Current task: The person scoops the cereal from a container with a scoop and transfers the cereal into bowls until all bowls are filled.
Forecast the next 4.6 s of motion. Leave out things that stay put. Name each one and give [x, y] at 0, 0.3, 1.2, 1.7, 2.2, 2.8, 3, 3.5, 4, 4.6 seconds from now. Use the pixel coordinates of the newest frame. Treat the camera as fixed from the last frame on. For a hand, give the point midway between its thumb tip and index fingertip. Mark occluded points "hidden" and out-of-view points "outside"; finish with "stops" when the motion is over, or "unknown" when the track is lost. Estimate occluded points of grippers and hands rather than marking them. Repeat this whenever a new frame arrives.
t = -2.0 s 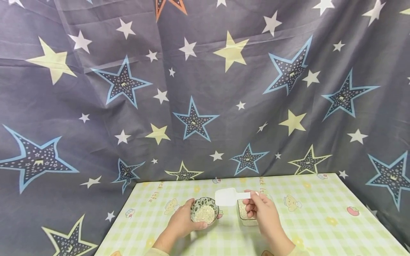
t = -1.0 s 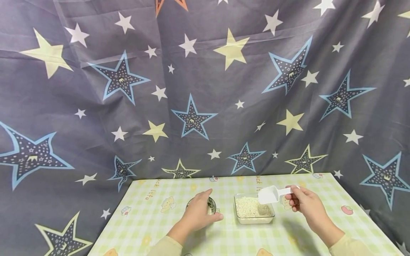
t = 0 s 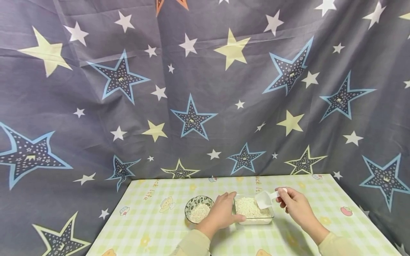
white plastic scoop: [266, 199] [265, 198] [259, 200] [258, 201] [263, 197] [266, 191] [266, 192] [252, 189] [227, 196] [213, 202]
left hand: [234, 203] [235, 203] [235, 204] [235, 204] [235, 204] [233, 202] [224, 199] [196, 206] [193, 209] [191, 209]
right hand: [271, 188] [267, 188] [266, 192] [265, 196] [273, 197] [278, 193] [279, 193] [266, 188] [240, 191] [221, 193]

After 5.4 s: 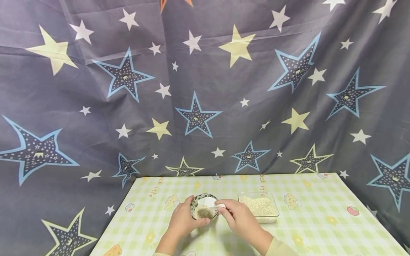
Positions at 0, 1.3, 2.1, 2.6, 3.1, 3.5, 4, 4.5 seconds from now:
white plastic scoop: [209, 203] [222, 196] [267, 189] [267, 195] [269, 199] [267, 198] [271, 202] [268, 206]
left hand: [196, 206] [197, 206] [216, 203] [231, 200] [238, 202] stops
right hand: [211, 204] [232, 190] [279, 184] [274, 186] [271, 189] [265, 191] [272, 192] [275, 198]

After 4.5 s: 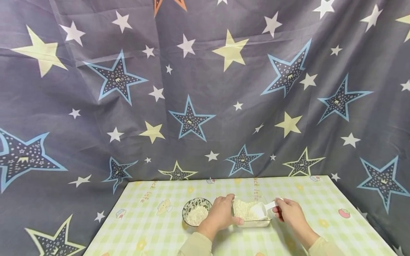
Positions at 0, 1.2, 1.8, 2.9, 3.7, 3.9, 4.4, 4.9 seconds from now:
white plastic scoop: [262, 209] [264, 197] [263, 198] [249, 195] [213, 200] [211, 204] [204, 206] [204, 207]
left hand: [233, 206] [233, 206] [233, 206] [198, 205] [190, 210] stops
right hand: [268, 201] [276, 197] [275, 198] [262, 192] [222, 195] [217, 198] [206, 211] [206, 213]

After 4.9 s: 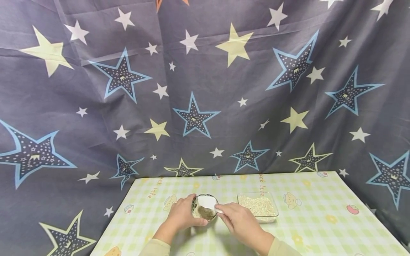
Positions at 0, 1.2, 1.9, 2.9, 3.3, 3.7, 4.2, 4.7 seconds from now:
white plastic scoop: [209, 203] [271, 197] [268, 199] [266, 203] [266, 202] [266, 201] [266, 199] [265, 197]
left hand: [196, 206] [224, 201] [238, 202] [237, 203] [237, 203] [237, 203] [236, 202] [211, 200]
right hand: [211, 209] [275, 189] [266, 190] [275, 196] [276, 198] [278, 196] stops

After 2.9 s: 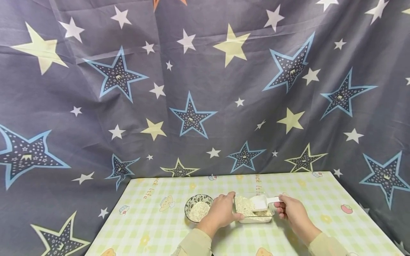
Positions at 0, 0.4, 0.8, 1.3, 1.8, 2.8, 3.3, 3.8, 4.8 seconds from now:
white plastic scoop: [263, 203] [262, 202] [263, 201] [262, 199] [262, 197] [238, 190] [218, 194] [214, 199] [206, 203]
left hand: [233, 203] [233, 203] [233, 203] [232, 202] [207, 201] [192, 206] stops
right hand: [271, 196] [272, 198] [274, 196] [275, 195] [275, 193] [252, 187] [231, 189] [219, 191] [209, 207]

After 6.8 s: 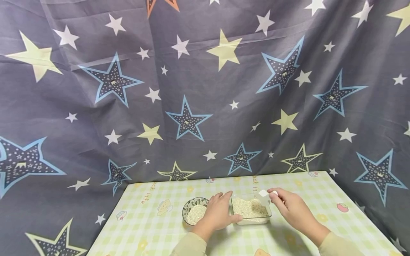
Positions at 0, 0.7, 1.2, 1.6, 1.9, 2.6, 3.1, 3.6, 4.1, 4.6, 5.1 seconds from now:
white plastic scoop: [261, 196] [255, 199] [259, 199] [260, 202] [261, 203] [263, 197] [262, 195] [257, 191] [227, 190] [212, 198] [206, 203]
left hand: [231, 202] [231, 204] [232, 204] [232, 204] [231, 204] [233, 206] [232, 204] [201, 204] [193, 209] stops
right hand: [263, 192] [253, 194] [257, 188] [263, 190] [265, 193] [272, 195] [273, 194] [267, 188] [239, 184] [219, 188] [208, 203]

